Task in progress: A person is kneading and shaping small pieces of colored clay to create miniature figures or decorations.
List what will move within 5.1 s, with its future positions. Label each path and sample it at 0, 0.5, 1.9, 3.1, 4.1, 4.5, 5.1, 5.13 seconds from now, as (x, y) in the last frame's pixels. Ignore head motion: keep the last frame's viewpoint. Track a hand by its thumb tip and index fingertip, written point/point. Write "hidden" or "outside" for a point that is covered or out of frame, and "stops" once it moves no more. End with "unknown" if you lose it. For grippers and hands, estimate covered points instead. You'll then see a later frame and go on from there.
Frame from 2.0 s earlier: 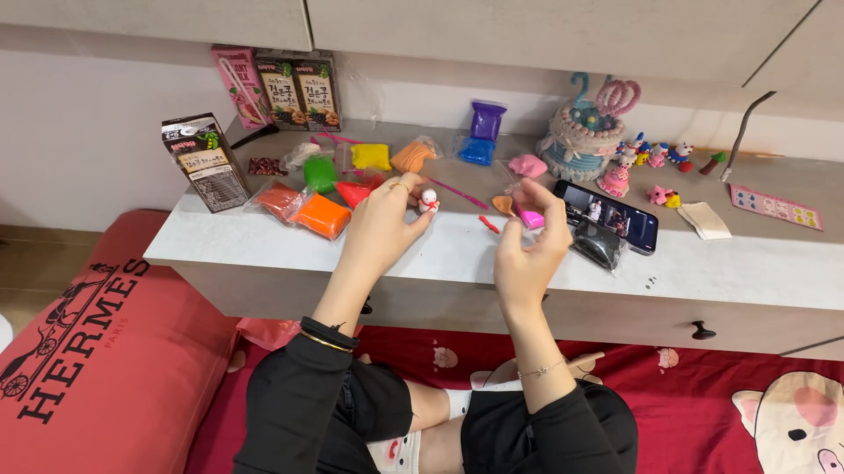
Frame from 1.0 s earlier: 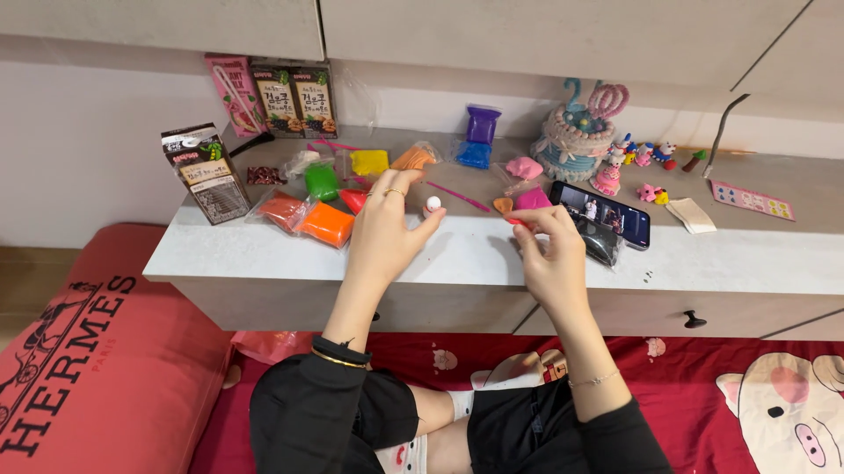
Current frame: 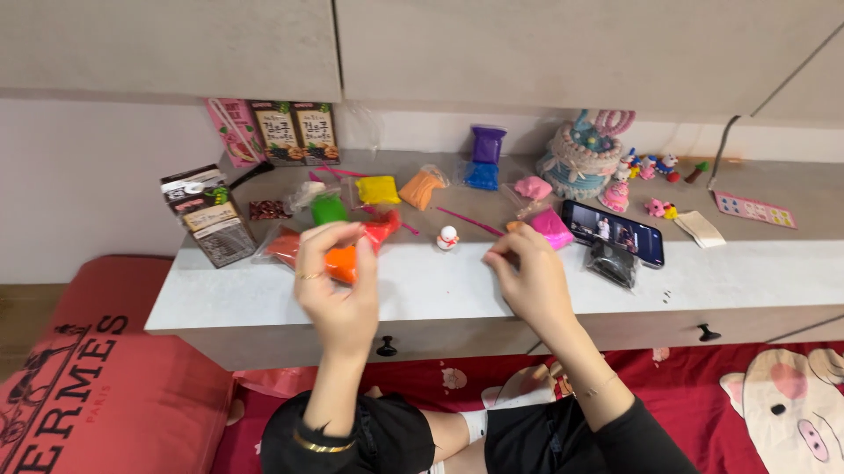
bag of red clay: (378, 229) (388, 221) (479, 268) (506, 299) (495, 335) (469, 319) hidden hidden
left hand: (365, 235)/(360, 226) (389, 240)/(373, 215) (493, 297)/(481, 272) (519, 330)/(499, 305) (512, 351)/(501, 332) (502, 336)/(496, 308) (422, 216)/(412, 177) (438, 207)/(429, 170)
right hand: (487, 260)/(493, 257) (516, 251)/(514, 248) (498, 312)/(516, 294) (533, 331)/(539, 341) (523, 351)/(521, 353) (545, 316)/(550, 318) (525, 269)/(523, 260) (524, 269)/(523, 260)

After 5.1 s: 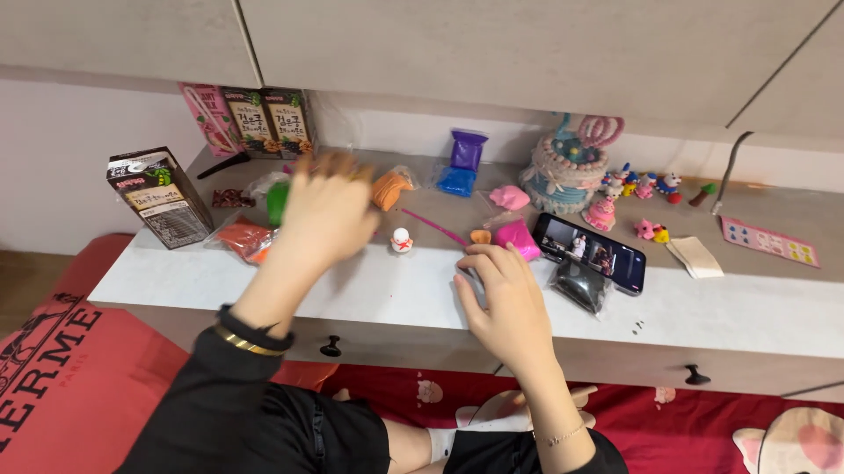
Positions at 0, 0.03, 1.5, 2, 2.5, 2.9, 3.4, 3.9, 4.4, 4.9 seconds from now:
bag of blue clay: (456, 182) (456, 182) (475, 274) (490, 264) (488, 260) (487, 260) (485, 251) (500, 194) (454, 196) (454, 196)
bag of light pink clay: (509, 198) (509, 198) (509, 198) (509, 198) (509, 198) (509, 198) (509, 198) (509, 198) (501, 190) (466, 217)
left hand: (370, 217)/(366, 177) (386, 209)/(384, 171) (483, 290)/(457, 261) (490, 294)/(464, 280) (491, 315)/(480, 302) (481, 300)/(481, 306) (475, 280)/(474, 294) (485, 298)/(468, 293) (481, 303)/(471, 296) (455, 260)/(462, 257)
right hand: (458, 279)/(459, 270) (458, 279)/(459, 269) (492, 276)/(500, 290) (491, 266)/(494, 283) (479, 277)/(498, 303) (484, 275)/(494, 303) (486, 268)/(483, 287) (494, 205)/(499, 217) (497, 205)/(506, 192) (455, 231)/(466, 213)

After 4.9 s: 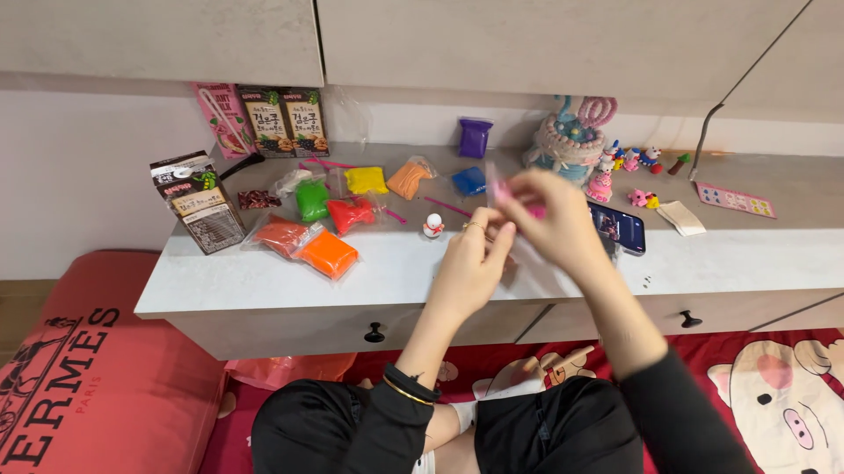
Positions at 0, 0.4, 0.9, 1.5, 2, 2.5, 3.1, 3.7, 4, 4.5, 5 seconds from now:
bag of light pink clay: (502, 194) (516, 226) (508, 226) (512, 215) (520, 222) (511, 241) (516, 249) (512, 235) stops
left hand: (508, 230)/(509, 228) (510, 230)/(509, 243) (514, 253)/(509, 256) (518, 243)/(508, 252) (531, 240)/(521, 239) (510, 235)/(512, 229) (517, 238)/(518, 234) (506, 228)/(508, 224) stops
right hand: (500, 206)/(506, 189) (512, 237)/(518, 218) (515, 237)/(517, 237) (524, 236)/(524, 229) (528, 240)/(534, 224) (519, 252)/(524, 233) (529, 248)/(527, 257) (563, 227)/(559, 209) (547, 236)/(550, 215) (533, 240)/(530, 220) (530, 241)/(534, 247)

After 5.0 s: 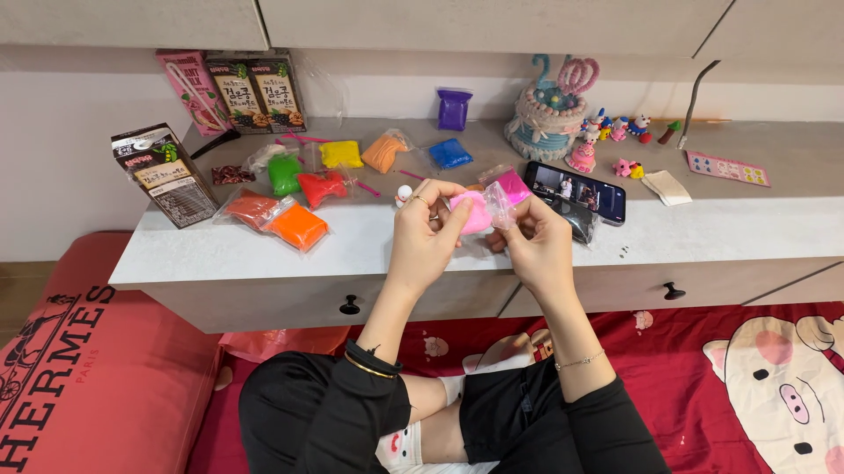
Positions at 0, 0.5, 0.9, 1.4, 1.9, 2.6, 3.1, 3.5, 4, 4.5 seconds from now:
bag of light pink clay: (472, 211) (471, 210) (471, 210) (471, 210) (478, 220) (487, 226) (483, 225) (487, 232) (495, 223) (350, 197)
left hand: (467, 203)/(468, 197) (465, 202)/(466, 196) (464, 201)/(465, 195) (462, 202)/(463, 196) (475, 210)/(480, 204) (483, 214)/(490, 216) (482, 225)/(484, 217) (486, 227)/(486, 219) (487, 218)/(487, 214) (342, 196)/(328, 177)
right hand: (498, 217)/(501, 223) (498, 218)/(495, 197) (503, 215)/(498, 226) (494, 225)/(496, 203) (491, 226)/(492, 214) (500, 216)/(496, 213) (488, 219)/(489, 211) (494, 222)/(493, 224) (539, 201)/(532, 207) (490, 225)/(484, 205)

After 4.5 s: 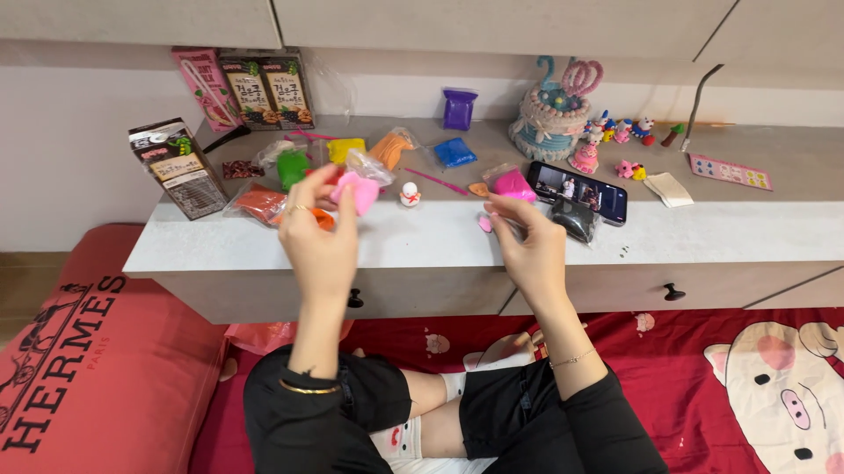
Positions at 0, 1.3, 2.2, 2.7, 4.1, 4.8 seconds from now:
bag of light pink clay: (356, 190) (360, 216) stops
small piece of light pink clay: (485, 224) (455, 120) (449, 114) (447, 125) (440, 110) (437, 106)
left hand: (349, 187)/(336, 168) (448, 141)/(448, 107) (444, 103)/(435, 105) (453, 124)/(454, 92) (439, 126)/(440, 92) (433, 110)/(432, 99)
right hand: (493, 220)/(487, 199) (457, 115)/(460, 111) (461, 114)/(450, 131) (448, 111)/(446, 131) (452, 100)/(438, 110) (447, 100)/(458, 71)

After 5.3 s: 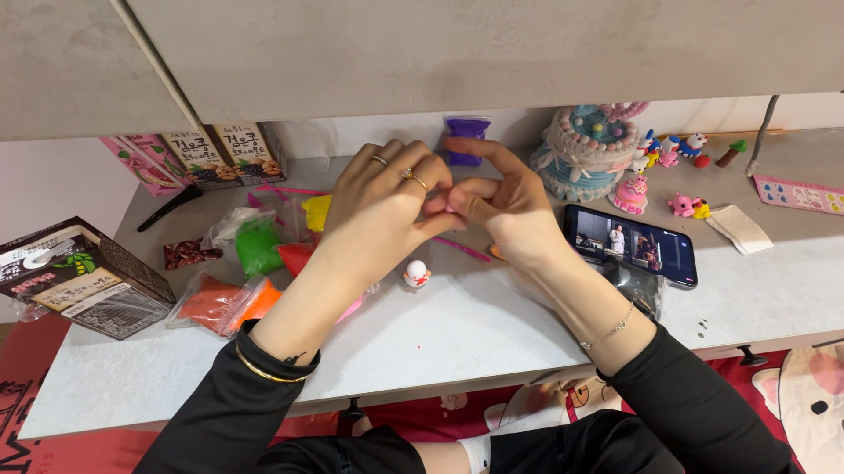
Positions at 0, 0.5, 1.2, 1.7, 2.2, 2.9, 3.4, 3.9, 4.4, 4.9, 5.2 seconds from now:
small piece of light pink clay: (448, 203) (452, 190) (457, 185) (461, 181) (456, 183) (453, 192) (448, 177) (458, 185) (463, 182) (458, 189) (460, 201)
left hand: (459, 212)/(437, 197) (453, 198)/(442, 187) (458, 179)/(432, 199) (475, 201)/(453, 173) (459, 194)/(448, 192) (457, 209)/(443, 184) (451, 179)/(445, 175) (446, 197)/(431, 205) (459, 199)/(458, 183) (464, 186)/(443, 191) (473, 208)/(446, 181)
right hand: (452, 192)/(456, 138) (490, 155)/(468, 134) (478, 162)/(439, 204) (478, 168)/(472, 191) (464, 172)/(458, 188) (458, 175)/(451, 197) (476, 162)/(442, 181) (438, 190)/(439, 200) (451, 176)/(443, 199) (474, 178)/(431, 191) (469, 192)/(440, 198)

